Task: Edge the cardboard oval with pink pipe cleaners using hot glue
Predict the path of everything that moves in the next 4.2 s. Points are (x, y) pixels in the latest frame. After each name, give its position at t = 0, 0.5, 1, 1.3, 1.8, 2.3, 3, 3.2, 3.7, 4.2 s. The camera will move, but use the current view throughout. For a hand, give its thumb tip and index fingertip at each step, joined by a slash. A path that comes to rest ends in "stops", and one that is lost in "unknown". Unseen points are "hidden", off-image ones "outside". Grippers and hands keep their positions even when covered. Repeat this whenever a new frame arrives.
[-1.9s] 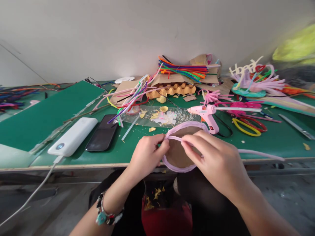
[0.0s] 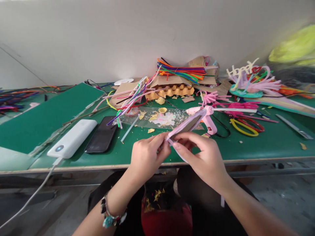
cardboard oval with pink edging: (187, 125) (186, 126) (175, 126) (172, 125) (172, 125) (172, 125) (172, 125) (171, 125) (171, 126) (168, 125)
light pink pipe cleaner: (185, 159) (193, 158) (192, 163) (185, 151) (183, 149) (181, 148) (182, 149) (183, 149) (182, 149) (187, 151)
left hand: (164, 140)/(168, 145) (164, 139)/(167, 144) (155, 136)/(154, 148) (153, 133)/(152, 146) (153, 134)/(152, 146) (153, 134)/(152, 146) (152, 133)/(152, 145) (152, 133)/(152, 145) (152, 134)/(151, 146) (149, 133)/(149, 144)
right hand: (174, 143)/(172, 141) (185, 138)/(182, 142) (204, 131)/(196, 137) (203, 133)/(204, 147) (202, 136)/(203, 144) (200, 134)/(204, 148) (200, 136)/(201, 145) (199, 134)/(200, 142) (199, 132)/(203, 148) (206, 127)/(205, 127)

